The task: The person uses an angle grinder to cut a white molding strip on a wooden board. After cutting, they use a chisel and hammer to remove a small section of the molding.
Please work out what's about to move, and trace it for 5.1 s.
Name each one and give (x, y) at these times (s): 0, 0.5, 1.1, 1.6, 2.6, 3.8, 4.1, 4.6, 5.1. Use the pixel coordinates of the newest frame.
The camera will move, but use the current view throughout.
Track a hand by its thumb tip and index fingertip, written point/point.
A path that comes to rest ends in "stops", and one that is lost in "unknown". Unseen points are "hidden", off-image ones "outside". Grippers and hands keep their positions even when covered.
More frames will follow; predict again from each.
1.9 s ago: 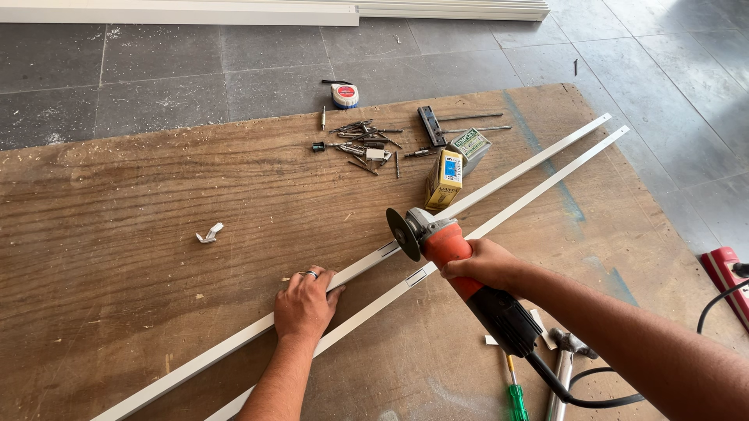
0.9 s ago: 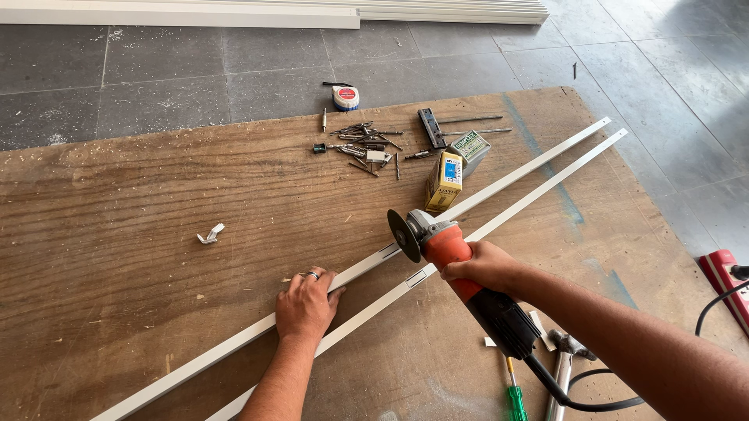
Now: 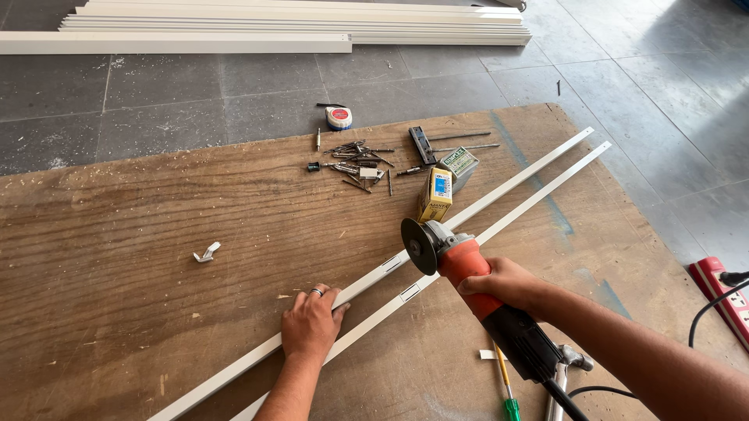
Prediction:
orange and black angle grinder: (480, 295) (464, 298) stops
right hand: (463, 289)/(470, 284) (448, 295)/(456, 285) (445, 300)/(451, 287) stops

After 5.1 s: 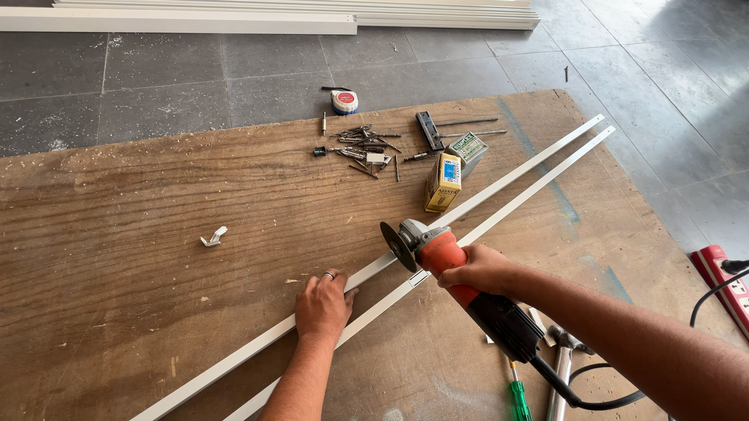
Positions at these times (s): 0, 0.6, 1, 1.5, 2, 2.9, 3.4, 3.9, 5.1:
orange and black angle grinder: (463, 285) (512, 302) (580, 352) (612, 381) (638, 386) (672, 391) (685, 386) (646, 351) (664, 369)
white molding strip: (383, 262) (399, 251) (405, 252) (405, 252) (405, 252) (405, 252) (405, 252) (405, 252) (407, 263)
green-handled screwdriver (chisel): (514, 371) (514, 371) (514, 371) (514, 371) (514, 371) (514, 371) (514, 371) (514, 371) (522, 355)
left hand: (354, 293)/(343, 280) (360, 292)/(345, 262) (485, 350)/(468, 344) (569, 404)/(517, 370) outside/(525, 366) outside/(579, 411) outside/(544, 360) (389, 340)/(375, 298) (345, 338)/(322, 294)
right hand: (445, 285)/(453, 273) (502, 255)/(484, 286) (578, 291)/(529, 307) (600, 316)/(538, 325) (607, 314)/(551, 311) (596, 362)/(582, 356) (624, 368)/(655, 366) (598, 347)/(623, 342) (509, 364)/(512, 363)

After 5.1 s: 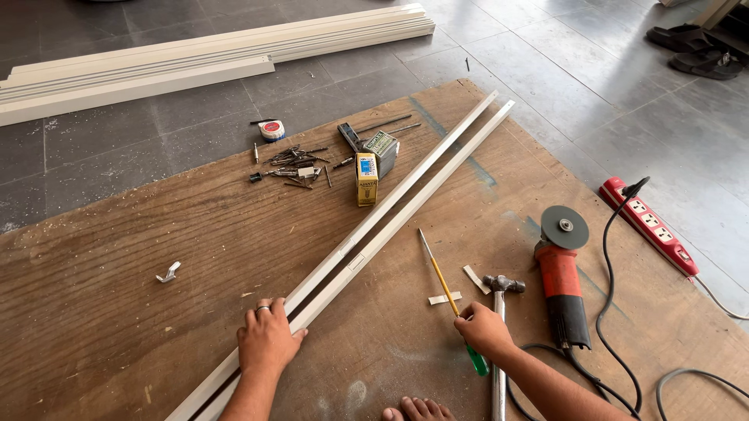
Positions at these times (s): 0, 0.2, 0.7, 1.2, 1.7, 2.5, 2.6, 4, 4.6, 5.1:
white molding strip: (342, 250) (344, 255) (333, 252) (331, 252) (327, 247) (323, 247) (323, 247) (341, 299) stops
white molding strip: (356, 262) (357, 263) (346, 258) (351, 264) (351, 264) (345, 262) (344, 262) (352, 302) stops
green-handled screwdriver (chisel): (453, 303) (454, 303) (460, 268) (427, 258) (433, 259) (442, 263) (443, 263) (605, 249) stops
left hand: (305, 333)/(276, 300) (307, 331)/(277, 301) (280, 314)/(263, 301) (274, 318)/(261, 292) (264, 315)/(262, 303) (291, 332)/(262, 295) (290, 332)/(261, 295) (305, 329)/(293, 347) (302, 332)/(291, 351) (300, 334)/(291, 353)
right hand: (459, 320)/(464, 319) (459, 321)/(464, 322) (439, 280)/(441, 287) (409, 271)/(412, 280) (414, 270)/(417, 281) (421, 273)/(424, 284) (422, 274)/(425, 285) (569, 245)/(568, 250) stops

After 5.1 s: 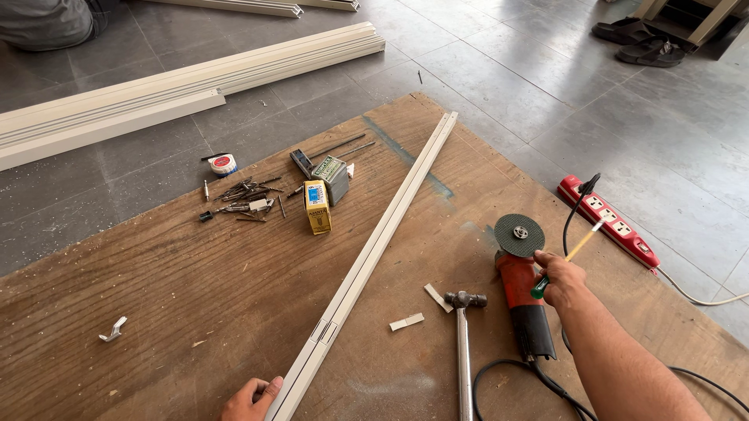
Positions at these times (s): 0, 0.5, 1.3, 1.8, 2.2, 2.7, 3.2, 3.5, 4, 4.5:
white molding strip: (321, 331) (319, 335) (310, 345) (313, 352) (323, 354) (318, 354) (310, 356) (390, 273) stops
white molding strip: (330, 333) (332, 335) (339, 333) (341, 338) (352, 338) (350, 339) (344, 340) (348, 349) stops
green-handled screwdriver (chisel): (570, 256) (497, 219) (352, 308) (354, 315) (346, 321) (347, 322) (341, 318) (343, 318) (346, 307) (334, 302)
left hand: (278, 378)/(271, 399) (279, 380)/(271, 400) (309, 382)/(293, 378) (310, 389)/(298, 394) (322, 393)/(308, 393) (315, 387)/(303, 390) (317, 368)/(303, 359) (328, 322)/(314, 309) (360, 316)/(344, 293) (362, 307)/(352, 294)
right hand: (537, 253)/(538, 257) (486, 222)/(484, 202) (379, 289)/(370, 281) (379, 295)/(373, 285) (373, 295)/(365, 292) (375, 295)/(370, 293) (367, 295)/(362, 290) (367, 297)/(363, 292) (360, 295)/(365, 288) (346, 312)/(350, 295)

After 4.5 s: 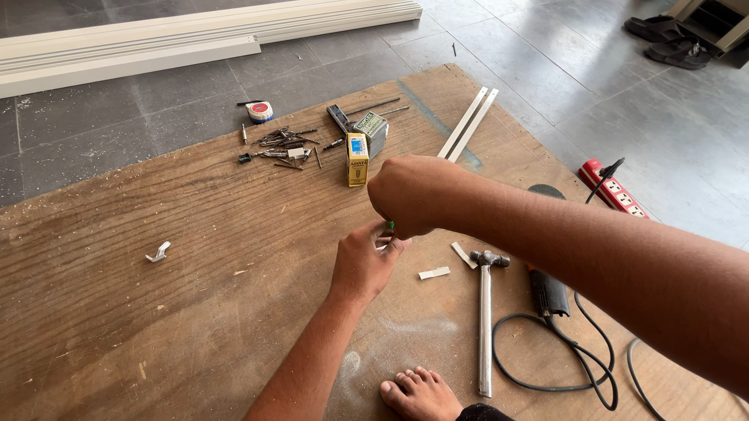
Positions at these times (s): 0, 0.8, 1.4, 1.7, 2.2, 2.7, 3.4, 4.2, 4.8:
green-handled screwdriver (chisel): (389, 230) (399, 217) (394, 211) (390, 206) (414, 210) (413, 211) (408, 223) (404, 225) (403, 226)
ball-peen hammer with metal handle: (486, 313) (486, 313) (489, 312) (533, 302) (594, 135) (580, 156) (613, 110) (607, 105) (564, 179)
left hand: (410, 240)/(399, 230) (414, 218)/(410, 221) (411, 206)/(404, 218) (411, 202)/(404, 216) (430, 212)/(421, 224) (429, 214)/(420, 227) (424, 222)/(418, 236) (420, 221)/(416, 233) (419, 215)/(414, 231)
right hand: (404, 237)/(409, 222) (505, 165)/(514, 158) (475, 310)/(494, 303) (500, 276)/(508, 293) (515, 153)/(524, 151) (501, 167)/(503, 164) (509, 129)/(513, 130) (521, 119)/(524, 127) (491, 171)/(502, 179)

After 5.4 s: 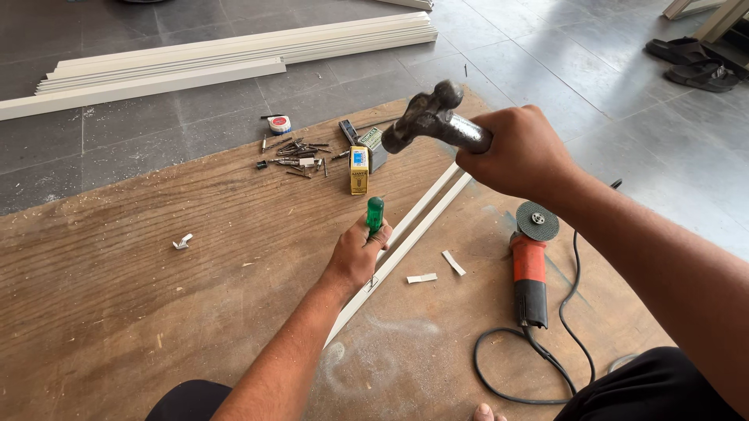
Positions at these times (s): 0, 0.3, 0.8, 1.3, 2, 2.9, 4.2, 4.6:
green-handled screwdriver (chisel): (373, 228) (374, 228) (381, 229) (383, 232) (379, 230) (380, 230) (390, 235) (386, 236)
ball-peen hammer with metal handle: (489, 144) (488, 155) (492, 140) (525, 123) (495, 146) (486, 189) (518, 137) (510, 152)
left hand: (388, 224)/(387, 238) (389, 224)/(387, 238) (397, 229)/(393, 241) (396, 230)/(392, 238) (392, 226)/(391, 239) (393, 232)/(390, 242) stops
right hand: (469, 155)/(474, 157) (465, 166)/(468, 164) (471, 152)/(485, 161) (486, 132)/(498, 147) (468, 151)/(473, 159) (457, 186)/(463, 187) (483, 152)/(485, 148) (492, 164)/(498, 170)

